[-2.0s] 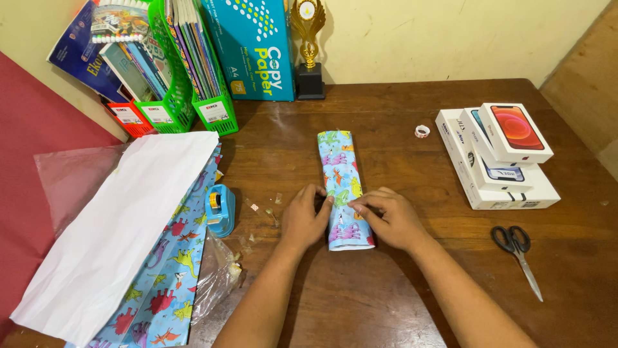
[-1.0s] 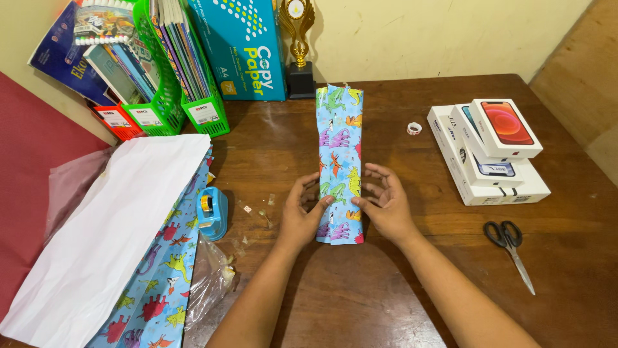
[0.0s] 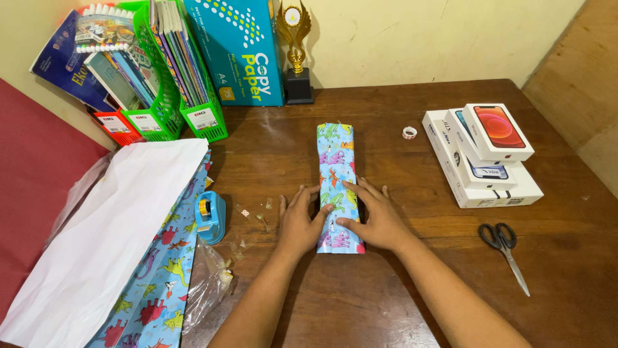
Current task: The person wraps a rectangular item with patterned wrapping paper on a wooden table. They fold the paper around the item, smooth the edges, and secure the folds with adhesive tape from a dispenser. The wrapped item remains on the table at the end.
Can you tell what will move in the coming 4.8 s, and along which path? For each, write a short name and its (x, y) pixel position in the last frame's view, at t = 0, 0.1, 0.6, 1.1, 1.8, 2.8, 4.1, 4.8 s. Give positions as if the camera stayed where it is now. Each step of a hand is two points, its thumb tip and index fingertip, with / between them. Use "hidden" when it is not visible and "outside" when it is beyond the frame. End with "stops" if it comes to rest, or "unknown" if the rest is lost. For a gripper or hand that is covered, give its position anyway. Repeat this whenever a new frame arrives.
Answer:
item wrapped in blue dinosaur-patterned paper: (338, 187) (338, 186) (340, 188) (340, 190) (339, 192) (339, 192) (345, 193) (348, 195)
left hand: (331, 206)/(319, 188) (331, 205)/(320, 188) (335, 216)/(318, 186) (332, 218)/(318, 185) (336, 226)/(323, 188) (335, 236)/(322, 187) (329, 222)/(314, 212) (329, 223)/(316, 217)
right hand: (338, 224)/(345, 183) (338, 226)/(344, 184) (340, 224)/(345, 183) (340, 223)/(340, 192) (343, 229)/(335, 200) (344, 232)/(334, 199) (340, 229)/(342, 219) (340, 227)/(330, 199)

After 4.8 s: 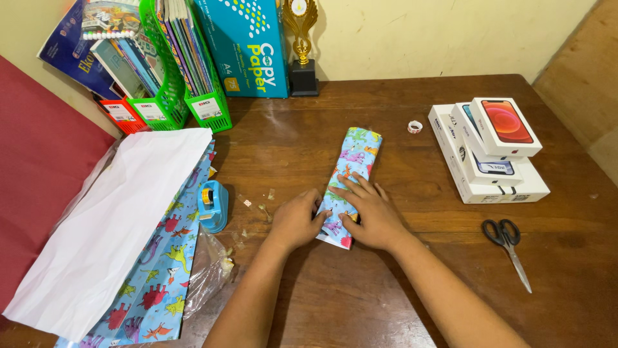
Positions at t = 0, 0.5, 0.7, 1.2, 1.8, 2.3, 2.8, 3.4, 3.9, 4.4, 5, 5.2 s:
left hand: (330, 213)/(317, 207) (327, 214)/(317, 213) (326, 220)/(327, 209) (328, 215)/(333, 209) (330, 219)/(318, 218) (330, 216)/(325, 207) (333, 203)/(325, 203) (333, 204)/(327, 204) (329, 203)/(324, 198) (330, 204)/(327, 199) (329, 212)/(323, 206) (329, 211)/(327, 205)
right hand: (340, 217)/(331, 189) (341, 215)/(333, 196) (351, 215)/(347, 209) (346, 228)/(350, 213) (340, 229)/(347, 208) (343, 221)/(341, 203) (345, 210)/(345, 197) (340, 207)/(348, 193) (340, 222)/(342, 209) (341, 217)/(338, 199) (340, 219)/(342, 200) (340, 221)/(342, 205)

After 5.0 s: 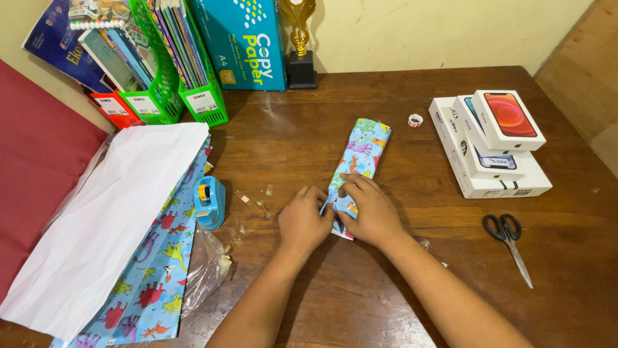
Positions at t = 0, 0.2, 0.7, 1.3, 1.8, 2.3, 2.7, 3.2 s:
left hand: (329, 206)/(323, 200) (330, 205)/(327, 199) (338, 210)/(333, 204) (339, 205)/(331, 201) (329, 199)/(335, 190) (334, 204)/(338, 198) stops
right hand: (340, 214)/(343, 194) (340, 215)/(342, 199) (350, 215)/(338, 201) (341, 220)/(341, 209) (347, 221)/(353, 220) (338, 224)/(351, 219) (348, 221)/(355, 218) (351, 214)/(358, 214)

